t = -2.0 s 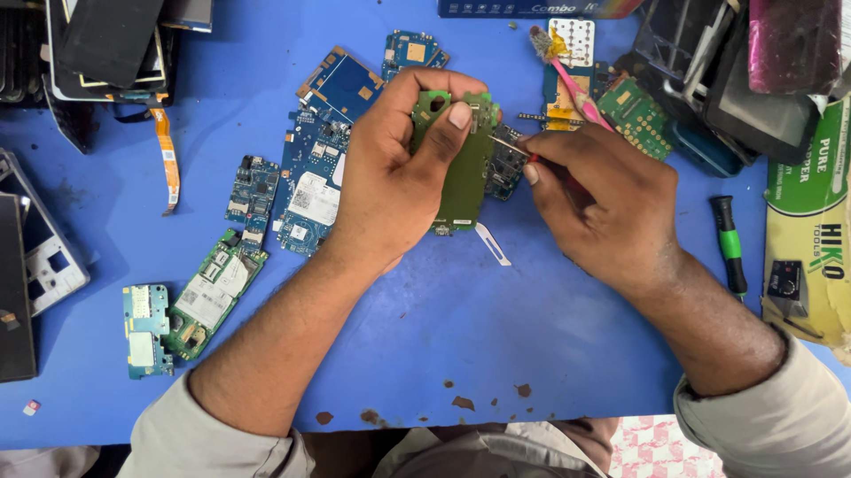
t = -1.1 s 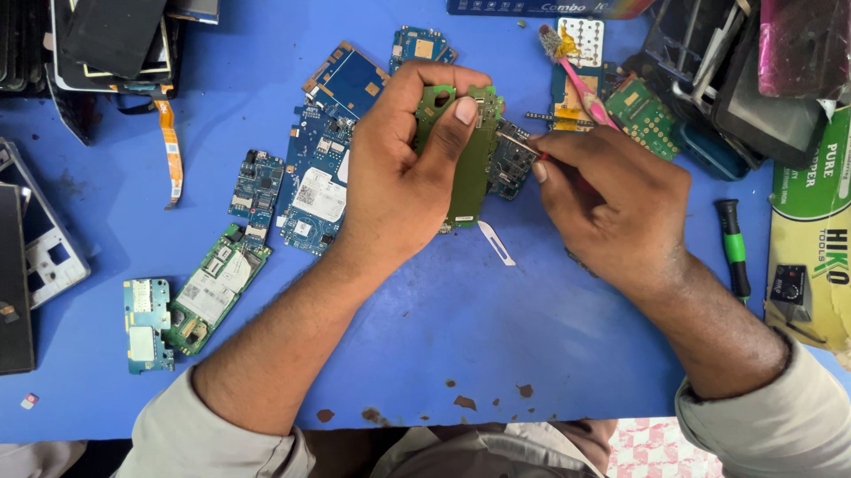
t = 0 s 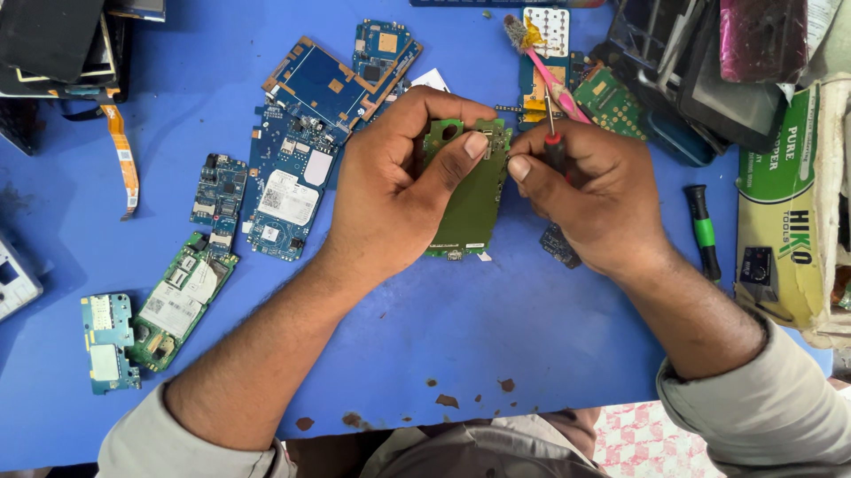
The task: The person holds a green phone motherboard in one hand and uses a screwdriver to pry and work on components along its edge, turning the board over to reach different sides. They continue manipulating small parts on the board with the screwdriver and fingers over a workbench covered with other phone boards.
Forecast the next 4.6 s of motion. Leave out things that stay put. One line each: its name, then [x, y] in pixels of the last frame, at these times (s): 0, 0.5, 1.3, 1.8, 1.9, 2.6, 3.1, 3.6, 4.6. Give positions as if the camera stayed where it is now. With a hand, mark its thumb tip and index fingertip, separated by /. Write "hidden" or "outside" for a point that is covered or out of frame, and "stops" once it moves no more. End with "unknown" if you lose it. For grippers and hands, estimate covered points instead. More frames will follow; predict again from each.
green phone motherboard: [468, 189] [466, 187] [460, 186] [465, 189] [468, 187] [457, 164] [443, 157] [449, 164] [462, 180]
red-handled screwdriver: [555, 147] [555, 142] [556, 137] [552, 144] [553, 143] [542, 148] [528, 150] [522, 133] [515, 141]
left hand: [482, 140]/[483, 125] [479, 139]/[479, 124] [476, 135]/[473, 121] [477, 142]/[477, 128] [481, 140]/[480, 127] [457, 114]/[471, 72] [446, 113]/[451, 68] [460, 126]/[452, 75] [476, 132]/[490, 134]
right hand: [514, 166]/[516, 165] [515, 164]/[520, 163] [517, 157]/[521, 158] [511, 162]/[519, 161] [511, 162]/[520, 161] [527, 147]/[531, 119] [516, 155]/[517, 125] [513, 150]/[522, 117] [515, 147]/[530, 141]

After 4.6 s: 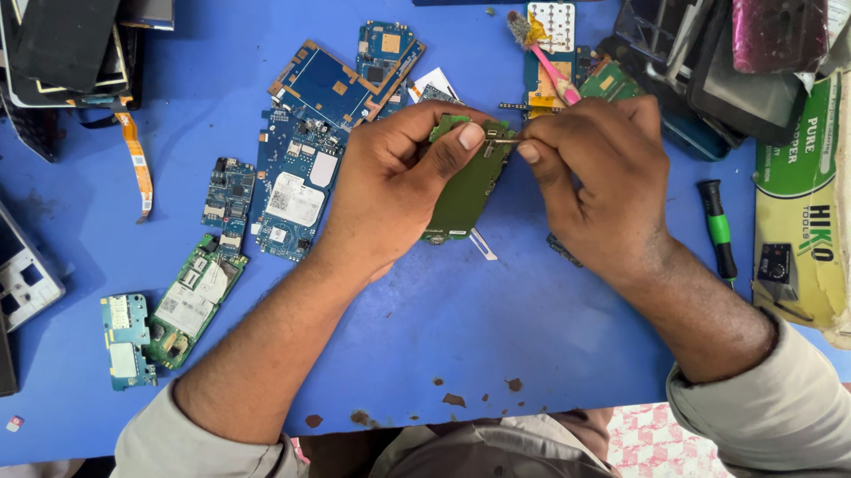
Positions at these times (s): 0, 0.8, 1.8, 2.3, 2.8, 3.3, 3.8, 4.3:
green phone motherboard: [463, 181] [467, 186] [467, 189] [457, 177] [459, 180] [459, 195] [466, 202] [469, 195]
red-handled screwdriver: [516, 141] [504, 153] [515, 142] [510, 134] [502, 149] [552, 166] [550, 164] [571, 145]
small metal component: hidden hidden hidden hidden hidden [481, 157] [490, 161] [511, 148]
right hand: [515, 147]/[531, 141] [500, 157]/[535, 158] [514, 145]/[539, 149] [524, 141]/[517, 130] [520, 155]/[515, 144] [494, 180]/[513, 137] [501, 162]/[510, 151] [514, 147]/[524, 144]

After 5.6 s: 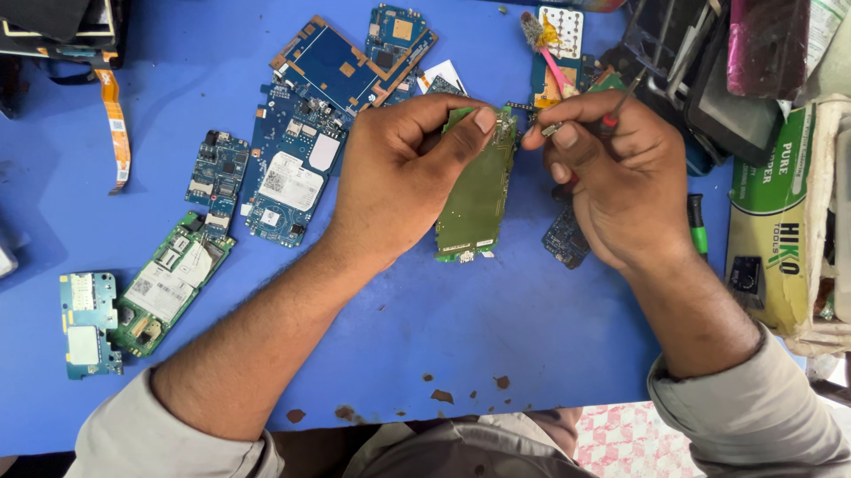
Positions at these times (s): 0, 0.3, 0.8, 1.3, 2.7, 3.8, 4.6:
green phone motherboard: [476, 183] [475, 181] [456, 171] [456, 166] [467, 159] [407, 109] [408, 116]
red-handled screwdriver: [609, 123] [622, 121] [589, 138] [632, 115] [543, 147] [546, 143] [486, 161]
small metal component: [549, 129] [562, 112] [536, 112] hidden hidden hidden hidden
left hand: [486, 119]/[496, 125] [484, 118]/[494, 127] [466, 100]/[477, 118] [467, 99]/[477, 114] [460, 92]/[486, 95] [378, 33]/[414, 55] [394, 41]/[418, 71]
right hand: [564, 132]/[559, 126] [567, 111]/[565, 99] [554, 117]/[554, 110] [605, 102]/[600, 69] [531, 150]/[551, 95] [536, 147]/[529, 117] [524, 151]/[518, 136]

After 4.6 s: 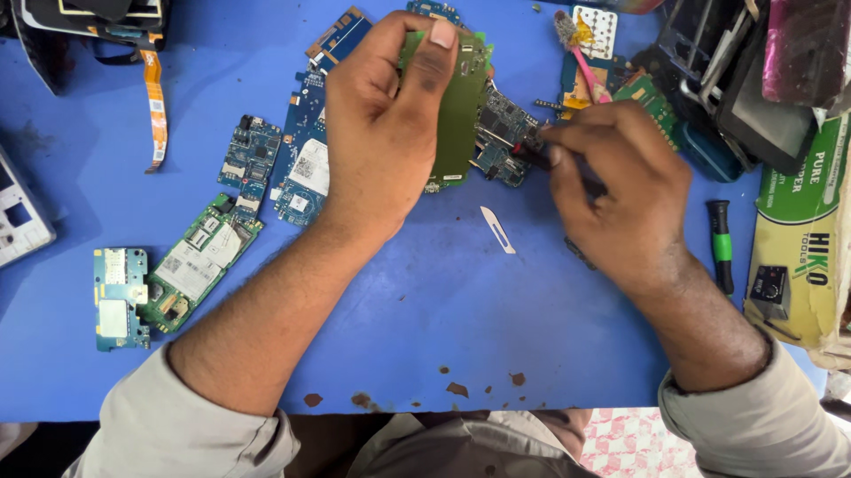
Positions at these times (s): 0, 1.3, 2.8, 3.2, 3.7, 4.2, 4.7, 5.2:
green phone motherboard: [449, 109] [454, 104] [468, 119] [492, 133] [498, 139] [505, 145] [489, 109] [510, 98]
red-handled screwdriver: [531, 154] [565, 171] stops
scalpel blade: [497, 230] [472, 228] [524, 166] [551, 151] [549, 144] [558, 156] [527, 169] [575, 143]
left hand: [443, 34]/[462, 65] [444, 33]/[461, 63] [444, 39]/[472, 59] [467, 52]/[494, 74] [481, 70]/[510, 80] [483, 80]/[516, 87] [428, 33]/[466, 33] [534, 127]/[541, 118]
right hand: [559, 149]/[555, 134] [495, 249]/[494, 231] [551, 166]/[551, 158] [567, 157]/[578, 149] [570, 148]/[576, 139] [577, 151]/[595, 143] [551, 167]/[561, 158] [596, 141]/[615, 138]

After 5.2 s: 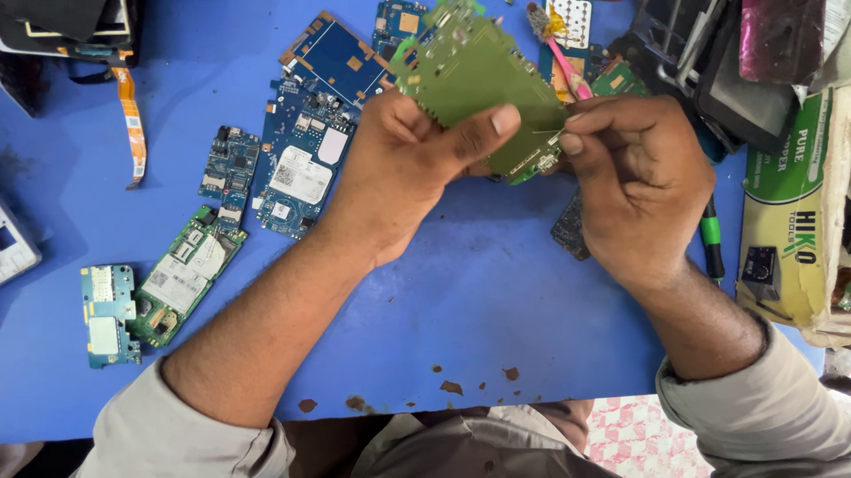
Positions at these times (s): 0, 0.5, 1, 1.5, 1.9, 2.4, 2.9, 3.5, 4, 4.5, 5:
green phone motherboard: [481, 90] [475, 86] [464, 77] [464, 82] [467, 88] [460, 80] [465, 81] [464, 83] [463, 82] [464, 87] [467, 94]
scalpel blade: [551, 131] [587, 105] [565, 110] [565, 115] [564, 119] [567, 109] [562, 113] [562, 114] [561, 113] [558, 116] [552, 124]
left hand: [505, 118]/[514, 109] [511, 121]/[520, 70] [499, 114]/[512, 72] [502, 121]/[516, 87] [506, 132]/[519, 88] [500, 117]/[514, 82] [505, 121]/[518, 87] [503, 124]/[514, 86] [505, 121]/[516, 85] [506, 129]/[517, 89] [509, 133]/[524, 103]
right hand: [572, 129]/[590, 124] [603, 119]/[626, 101] [583, 125]/[581, 116] [584, 126]/[583, 121] [584, 127]/[581, 123] [586, 120]/[595, 106] [582, 121]/[598, 102] [583, 118]/[593, 110] [584, 116]/[592, 112] [578, 122]/[589, 107] [573, 125]/[575, 130]

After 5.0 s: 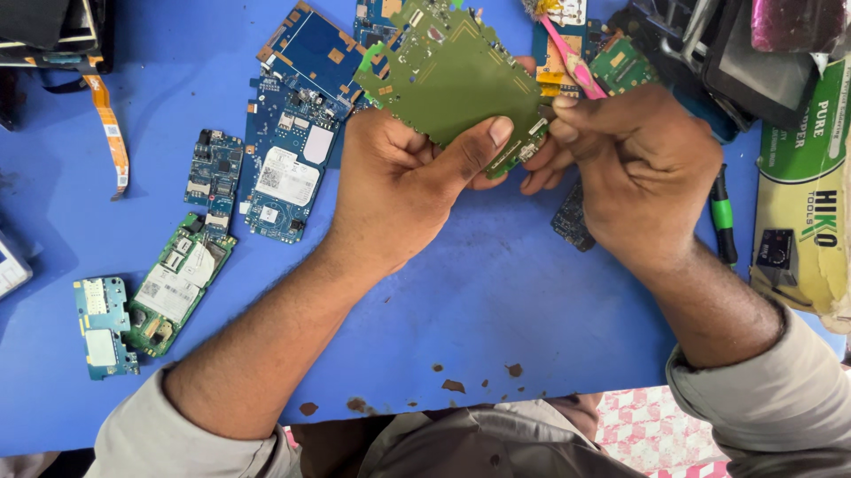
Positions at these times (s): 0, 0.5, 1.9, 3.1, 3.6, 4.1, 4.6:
green phone motherboard: [453, 86] [446, 73] [430, 58] [439, 70] [432, 58] [435, 65] [441, 68]
scalpel blade: [548, 113] [555, 105] [563, 87] [541, 102] [552, 92] [544, 97] [544, 108]
left hand: [500, 127]/[516, 92] [489, 114]/[504, 77] [478, 91]/[489, 66] [486, 114]/[497, 88] [476, 99]/[490, 81] [480, 107]/[495, 87] [487, 117]/[498, 94]
right hand: [571, 113]/[573, 119] [579, 105]/[602, 93] [580, 104]/[602, 81] [569, 108]/[563, 103] [589, 91]/[590, 80] [581, 97]/[577, 91] [579, 107]/[571, 113]

